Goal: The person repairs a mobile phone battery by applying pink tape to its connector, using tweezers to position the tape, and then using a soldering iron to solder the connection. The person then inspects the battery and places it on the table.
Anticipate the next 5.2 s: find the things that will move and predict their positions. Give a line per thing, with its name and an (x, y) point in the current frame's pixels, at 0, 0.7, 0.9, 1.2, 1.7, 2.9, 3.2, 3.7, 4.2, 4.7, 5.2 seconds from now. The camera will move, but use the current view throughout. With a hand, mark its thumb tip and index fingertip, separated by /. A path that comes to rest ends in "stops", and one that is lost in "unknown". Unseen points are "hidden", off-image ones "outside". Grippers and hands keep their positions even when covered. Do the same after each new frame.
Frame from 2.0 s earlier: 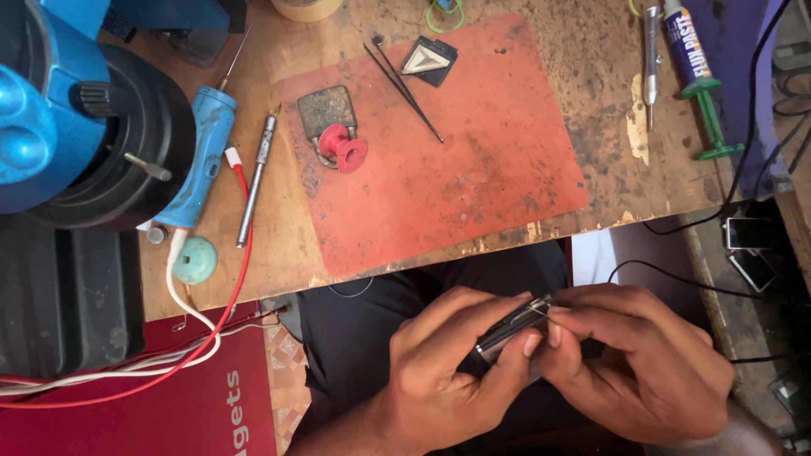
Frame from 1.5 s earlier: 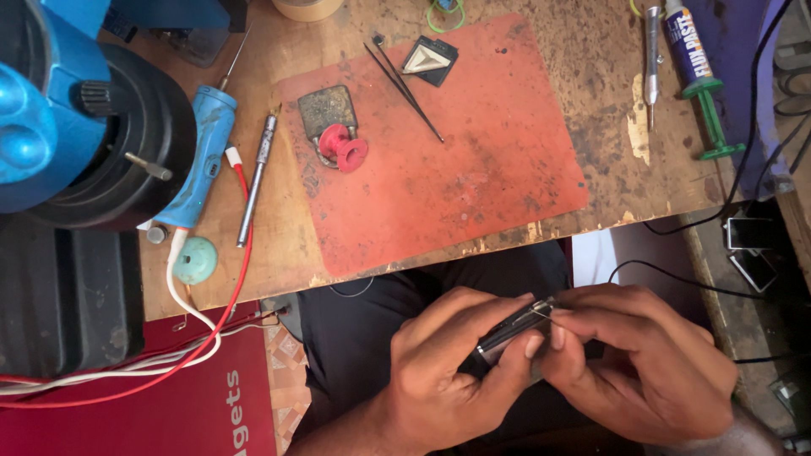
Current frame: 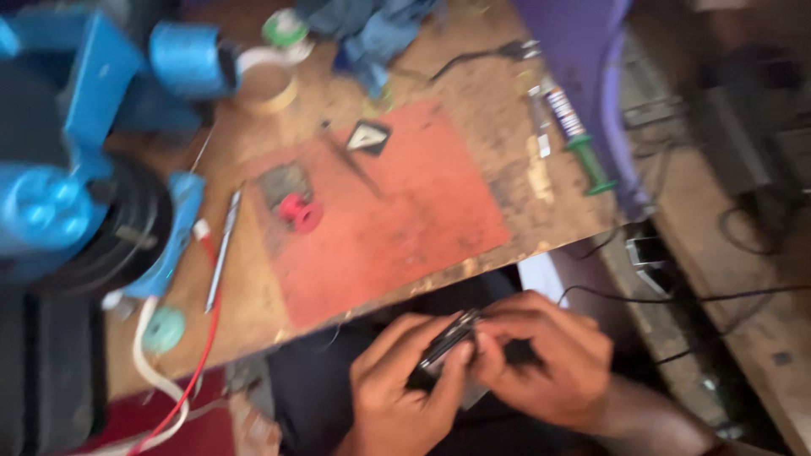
black phone battery with white label: (452, 347) (369, 307) (375, 303) (396, 307) (403, 316) (405, 308) (405, 309) (405, 309) (401, 311) (408, 298) (404, 308)
left hand: (463, 341)/(453, 317) (369, 286)/(335, 252) (377, 281)/(342, 257) (391, 281)/(373, 261) (401, 294)/(378, 264) (406, 293)/(381, 258) (406, 294)/(381, 259) (405, 295)/(380, 261) (400, 291)/(380, 276) (435, 323)/(398, 271) (434, 320)/(377, 267)
right hand: (475, 330)/(488, 320) (510, 265)/(518, 257) (505, 262)/(503, 250) (489, 269)/(485, 249) (445, 292)/(452, 287) (442, 287)/(449, 282) (441, 287)/(449, 282) (443, 286)/(452, 282) (530, 213)/(531, 206) (526, 200)/(527, 181) (523, 205)/(526, 193)

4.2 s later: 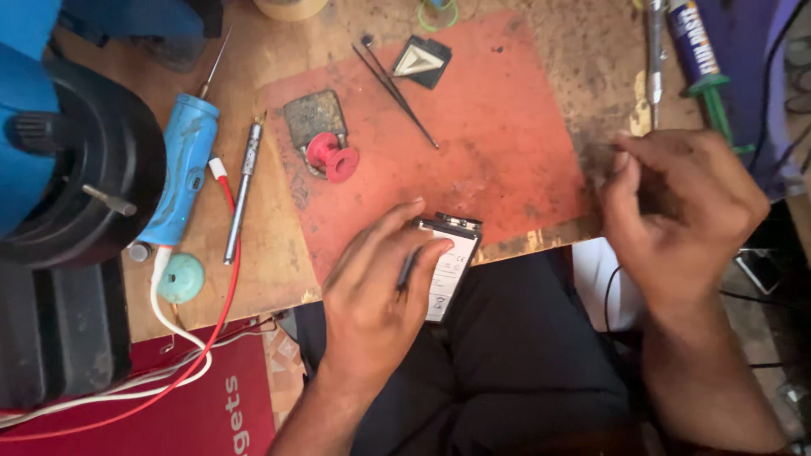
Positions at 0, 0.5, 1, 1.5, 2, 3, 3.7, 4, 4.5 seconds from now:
black phone battery with white label: (440, 267) (449, 251) (445, 267) (480, 296) (495, 324) (522, 342) (498, 264) stops
left hand: (440, 243)/(417, 224) (478, 282)/(440, 219) (479, 282)/(417, 217) (511, 311)/(468, 258) (538, 331)/(462, 298) (506, 334)/(503, 320) (475, 260)/(475, 227) stops
right hand: (624, 157)/(629, 148) (621, 139)/(629, 111) (617, 145)/(626, 129) (536, 261)/(522, 258) (575, 283)/(540, 292) (587, 296)/(555, 290) (543, 217)/(524, 219) stops

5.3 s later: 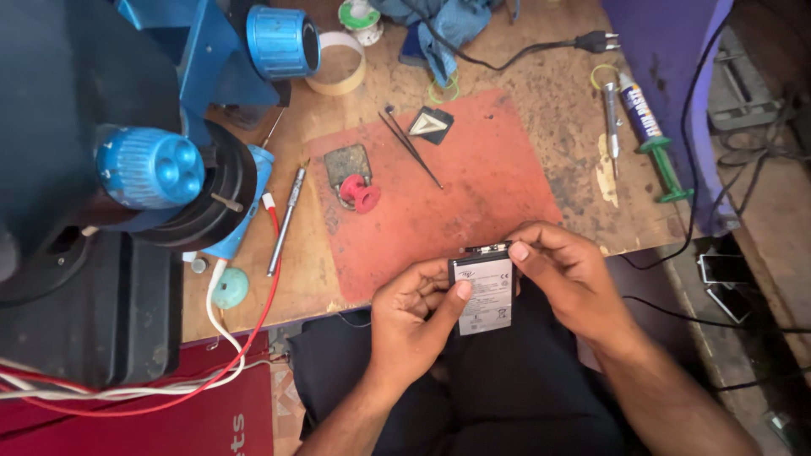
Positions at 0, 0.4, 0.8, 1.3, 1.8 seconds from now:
black phone battery with white label: (483, 291) (472, 284) (476, 280) (470, 276) (410, 243)
left hand: (463, 287)/(464, 264) (455, 275)/(458, 256) (479, 296)/(475, 269) (470, 289)/(469, 266) (416, 259)/(405, 229)

